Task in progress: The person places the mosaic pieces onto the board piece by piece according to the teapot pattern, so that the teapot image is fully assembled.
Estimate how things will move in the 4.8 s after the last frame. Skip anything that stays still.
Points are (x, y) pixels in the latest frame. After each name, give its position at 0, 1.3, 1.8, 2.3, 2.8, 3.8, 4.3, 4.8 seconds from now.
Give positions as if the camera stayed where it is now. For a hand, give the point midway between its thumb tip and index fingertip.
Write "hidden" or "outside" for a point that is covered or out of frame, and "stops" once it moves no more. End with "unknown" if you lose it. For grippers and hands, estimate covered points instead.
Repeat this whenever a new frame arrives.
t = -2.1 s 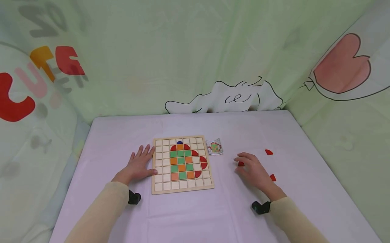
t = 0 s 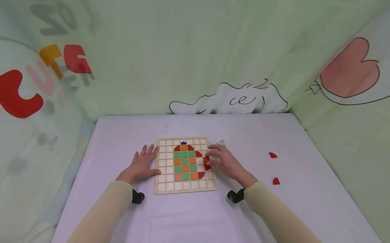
red quarter-circle mosaic piece: (207, 160) (161, 162) stops
red quarter-circle mosaic piece: (276, 182) (276, 182) (276, 182) (276, 182) (276, 182) (276, 182) (270, 180) (264, 178)
right hand: (215, 161) (170, 161) (170, 162) (171, 159) (184, 153) (283, 176) (282, 182) (273, 181)

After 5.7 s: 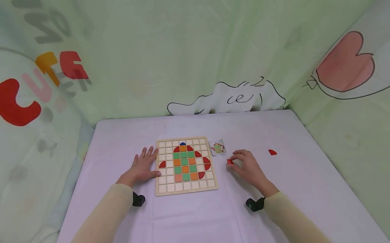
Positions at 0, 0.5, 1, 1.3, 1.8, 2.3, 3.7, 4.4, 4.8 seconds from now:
red quarter-circle mosaic piece: (230, 162) (202, 159) (183, 161) (174, 162) (169, 163) stops
right hand: (238, 163) (209, 161) (191, 162) (182, 163) (178, 164) (182, 161) (267, 147) (281, 154) (281, 154)

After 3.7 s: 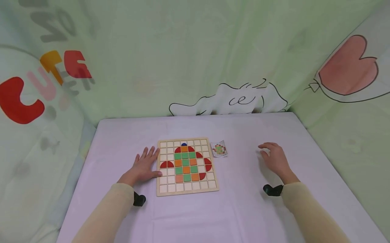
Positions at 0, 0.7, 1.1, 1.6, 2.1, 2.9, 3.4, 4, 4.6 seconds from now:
red quarter-circle mosaic piece: hidden (273, 154) (273, 155) (274, 155) (272, 155) (256, 155) (225, 154) (192, 161) (172, 168)
right hand: (269, 149) (283, 156) (282, 156) (287, 155) (284, 156) (267, 156) (236, 156) (202, 161) (183, 169)

